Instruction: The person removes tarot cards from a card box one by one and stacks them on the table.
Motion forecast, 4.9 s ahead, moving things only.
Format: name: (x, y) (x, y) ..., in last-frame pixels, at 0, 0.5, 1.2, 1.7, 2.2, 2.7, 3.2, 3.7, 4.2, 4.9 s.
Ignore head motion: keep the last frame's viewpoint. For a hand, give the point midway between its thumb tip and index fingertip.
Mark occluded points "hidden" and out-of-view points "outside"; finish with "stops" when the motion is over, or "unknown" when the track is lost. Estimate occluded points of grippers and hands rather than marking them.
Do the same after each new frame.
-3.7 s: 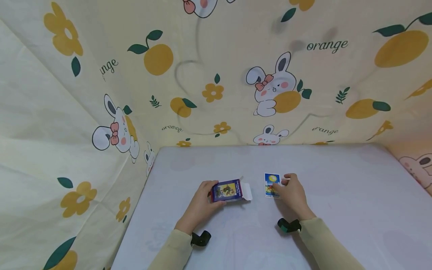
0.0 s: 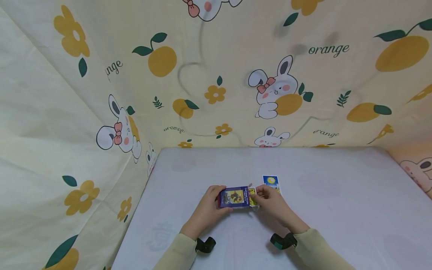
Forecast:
white tarot card with red-robed figure and greenery: (253, 197) (256, 195) (260, 193) (259, 194) (258, 196) (263, 199) (268, 191) (274, 184) stops
right hand: (256, 195) (262, 192) (272, 188) (269, 190) (262, 192) (267, 194) (275, 189) (282, 184) stops

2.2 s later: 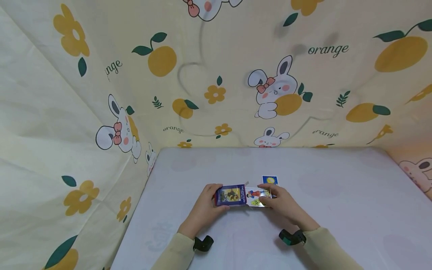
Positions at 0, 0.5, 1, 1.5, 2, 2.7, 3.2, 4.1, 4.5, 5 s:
white tarot card with red-robed figure and greenery: (258, 197) (263, 199) (268, 191) (274, 184) stops
right hand: (261, 192) (267, 194) (275, 189) (282, 184) (282, 184) (280, 185) (282, 187) (281, 189) (282, 189) (281, 185)

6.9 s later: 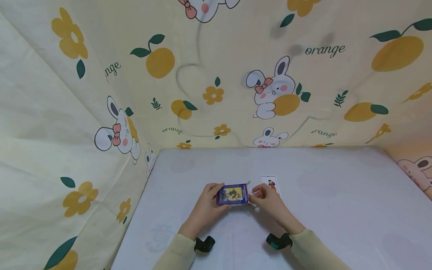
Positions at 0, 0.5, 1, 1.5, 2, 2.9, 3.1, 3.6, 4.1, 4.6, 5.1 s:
white tarot card with yellow and red figure: hidden hidden hidden hidden (250, 194) (254, 192) (256, 193) (255, 194) (255, 195) (257, 198) (260, 200)
right hand: (254, 194) (253, 198) (253, 198) (253, 196) (253, 194) (265, 188) (266, 189) (263, 188) (261, 190) (261, 191) (265, 195)

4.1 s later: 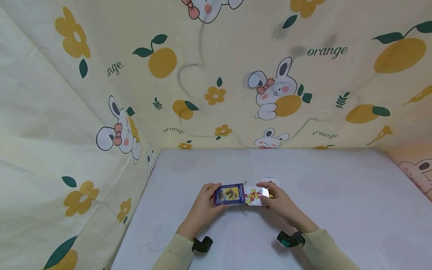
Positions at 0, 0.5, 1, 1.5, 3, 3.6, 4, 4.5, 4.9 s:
white tarot card with yellow and red figure: (257, 196) (259, 199) (262, 200) (272, 185) (272, 186) (271, 187) (271, 188) (271, 181) (271, 181)
right hand: (262, 191) (262, 192) (266, 196) (279, 187) (280, 191) (279, 192) (280, 191) (274, 184) (262, 187)

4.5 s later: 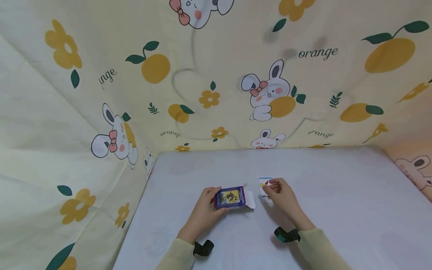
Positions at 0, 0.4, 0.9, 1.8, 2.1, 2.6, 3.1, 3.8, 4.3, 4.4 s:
black tarot card with yellow design: hidden hidden hidden hidden hidden (250, 194) (252, 198) (256, 196) stops
right hand: (270, 184) (258, 188) (257, 196) (254, 199) (253, 197) (253, 196) (256, 194) (267, 190) (261, 188) (261, 189)

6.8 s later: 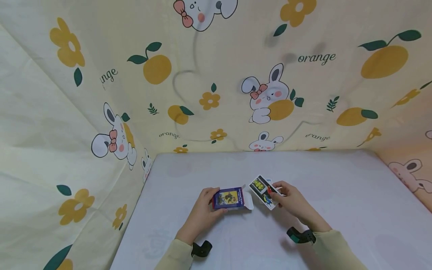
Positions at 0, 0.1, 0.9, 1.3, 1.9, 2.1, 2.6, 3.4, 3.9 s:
black tarot card with yellow design: (265, 192) (266, 190) (272, 187) (267, 187) (266, 188) stops

